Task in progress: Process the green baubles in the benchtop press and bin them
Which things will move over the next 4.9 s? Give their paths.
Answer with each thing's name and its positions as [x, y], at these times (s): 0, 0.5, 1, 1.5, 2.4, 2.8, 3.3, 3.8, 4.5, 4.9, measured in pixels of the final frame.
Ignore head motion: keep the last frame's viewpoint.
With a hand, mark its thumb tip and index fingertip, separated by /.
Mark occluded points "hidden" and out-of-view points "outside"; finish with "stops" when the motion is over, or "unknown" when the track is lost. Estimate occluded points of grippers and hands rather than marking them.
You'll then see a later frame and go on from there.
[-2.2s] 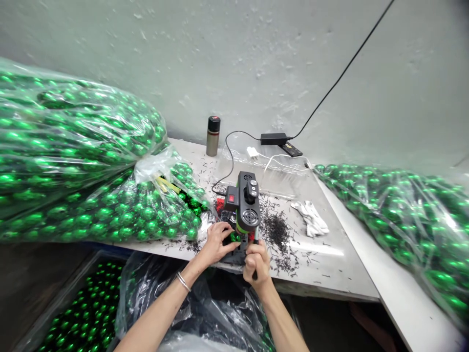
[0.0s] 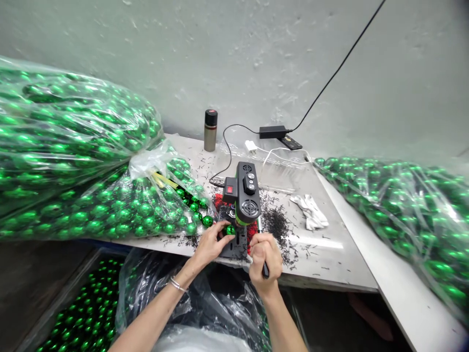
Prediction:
black press lever handle: [263, 254] [263, 256] [257, 256] [273, 247] [267, 251] [268, 252] [267, 252] [265, 256] [260, 259] [265, 253]
shiny green bauble: [207, 221] [207, 221] [207, 221] [207, 221] [217, 228] [225, 231] [231, 232] [234, 232] [233, 234] [226, 270]
left hand: [231, 235]/[230, 225] [235, 235]/[235, 226] [235, 236]/[235, 226] [230, 242]/[229, 231] [221, 228]/[221, 220] [231, 235]/[230, 225] [233, 236]/[233, 228] [236, 236]/[234, 227] [236, 236]/[235, 226] [214, 238]/[217, 224]
right hand: [257, 246]/[251, 259] [258, 247]/[251, 258] [254, 254]/[246, 258] [266, 238]/[259, 256] [262, 241]/[254, 257] [262, 240]/[254, 256] [262, 242]/[254, 257] [258, 246]/[252, 259] [257, 249]/[250, 260] [262, 242]/[254, 257]

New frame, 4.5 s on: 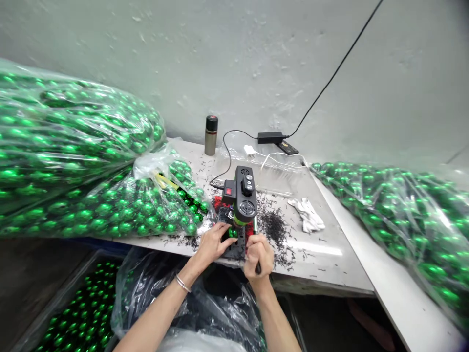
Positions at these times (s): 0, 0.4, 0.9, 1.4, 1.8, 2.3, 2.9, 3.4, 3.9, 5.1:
shiny green bauble: [232, 234] [225, 268] hidden hidden hidden hidden hidden hidden hidden hidden
shiny green bauble: hidden hidden [204, 215] [221, 228] [232, 230] [235, 230] [235, 231] [234, 231] [233, 234] [201, 306]
left hand: [235, 236]/[234, 227] [214, 237]/[217, 223] [211, 220]/[207, 209] [225, 230]/[223, 222] [232, 234]/[231, 224] [235, 235]/[234, 225] [234, 238]/[234, 227] [235, 238]/[235, 227] [234, 238]/[234, 227] [211, 207]/[208, 206]

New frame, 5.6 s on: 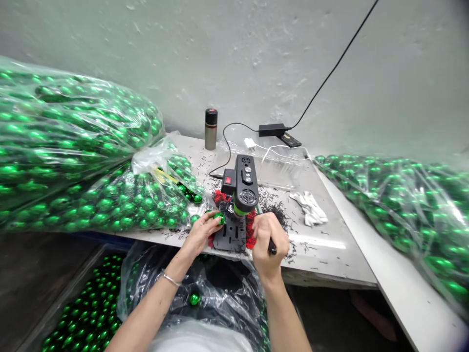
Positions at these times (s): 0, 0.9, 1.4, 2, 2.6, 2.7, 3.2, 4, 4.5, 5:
black press lever handle: [268, 234] [260, 244] [254, 248] [267, 235] [263, 239] [262, 239] [261, 241] [260, 242] [261, 241] [270, 230]
shiny green bauble: [194, 299] [194, 299] [194, 299] [194, 299] [194, 304] [194, 306] [212, 261] hidden hidden hidden
shiny green bauble: [220, 219] [233, 228] [233, 228] [228, 237] hidden hidden hidden hidden hidden hidden
shiny green bauble: hidden [203, 213] [203, 213] [203, 213] [203, 213] [203, 213] [203, 213] [207, 209] [216, 218] [226, 219]
left hand: [222, 218]/[220, 213] [234, 230]/[233, 221] [234, 230]/[233, 221] [231, 243]/[229, 230] [195, 311]/[199, 291] [192, 317]/[197, 301] [213, 265]/[212, 260] [211, 213]/[211, 203] [216, 215]/[217, 210] [229, 222]/[228, 213]
right hand: [261, 223]/[255, 241] [255, 236]/[248, 247] [252, 243]/[243, 249] [261, 223]/[254, 239] [257, 229]/[249, 243] [256, 230]/[248, 243] [257, 232]/[249, 245] [257, 232]/[250, 247] [256, 232]/[249, 245] [263, 217]/[258, 235]

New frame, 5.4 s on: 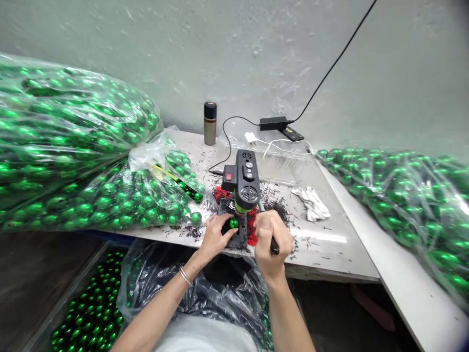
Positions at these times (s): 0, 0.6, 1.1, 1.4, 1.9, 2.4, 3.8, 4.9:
black press lever handle: [270, 233] [255, 245] [267, 238] [264, 237] [262, 240] [273, 228] [256, 245] [264, 237]
shiny green bauble: [234, 224] [234, 224] [233, 224] [227, 264] hidden hidden hidden hidden
shiny green bauble: [198, 198] [198, 198] [198, 198] [198, 198] [203, 198] [222, 219] [233, 224] [230, 259]
left hand: [234, 227]/[234, 217] [237, 229]/[235, 218] [236, 230]/[234, 220] [225, 241]/[223, 224] [208, 203]/[206, 197] [222, 217]/[222, 211] [234, 227]/[232, 218] [218, 230]/[218, 218]
right hand: [262, 220]/[256, 237] [253, 241]/[245, 248] [260, 229]/[253, 243] [259, 227]/[252, 243] [258, 231]/[250, 245] [264, 213]/[260, 235] [253, 242]/[245, 246] [260, 225]/[252, 241]

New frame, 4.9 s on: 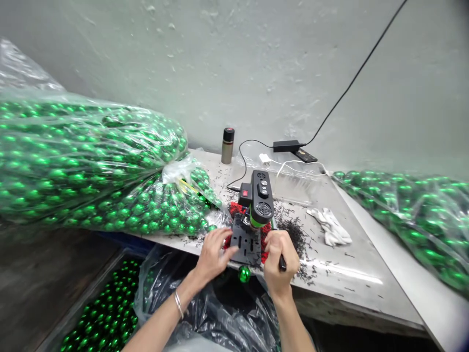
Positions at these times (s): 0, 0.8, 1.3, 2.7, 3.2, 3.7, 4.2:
black press lever handle: [279, 250] [279, 252] [285, 247] [271, 259] [281, 250] [280, 248] [284, 245]
shiny green bauble: hidden [221, 203] [241, 234] [248, 239] [247, 238] hidden hidden
left hand: [233, 244]/[233, 232] [225, 203]/[225, 202] [244, 236]/[243, 227] [250, 244]/[248, 234] [249, 245]/[247, 235] [221, 229]/[221, 216] [199, 241]/[209, 240]
right hand: [275, 238]/[267, 253] [273, 243]/[265, 255] [275, 235]/[269, 247] [268, 258]/[259, 261] [276, 242]/[269, 255] [269, 240]/[274, 235] [211, 220]/[207, 214]

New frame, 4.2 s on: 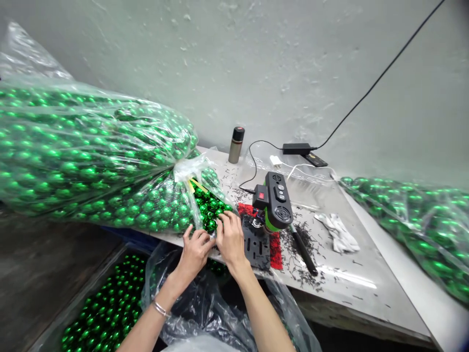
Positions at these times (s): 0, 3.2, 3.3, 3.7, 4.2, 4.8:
shiny green bauble: hidden hidden [217, 216] [228, 250] [232, 252] [237, 234]
left hand: [208, 242]/[218, 242] [201, 223]/[205, 213] [201, 223]/[205, 215] [226, 246]/[230, 242] [235, 249]/[235, 245] [237, 231]/[236, 234]

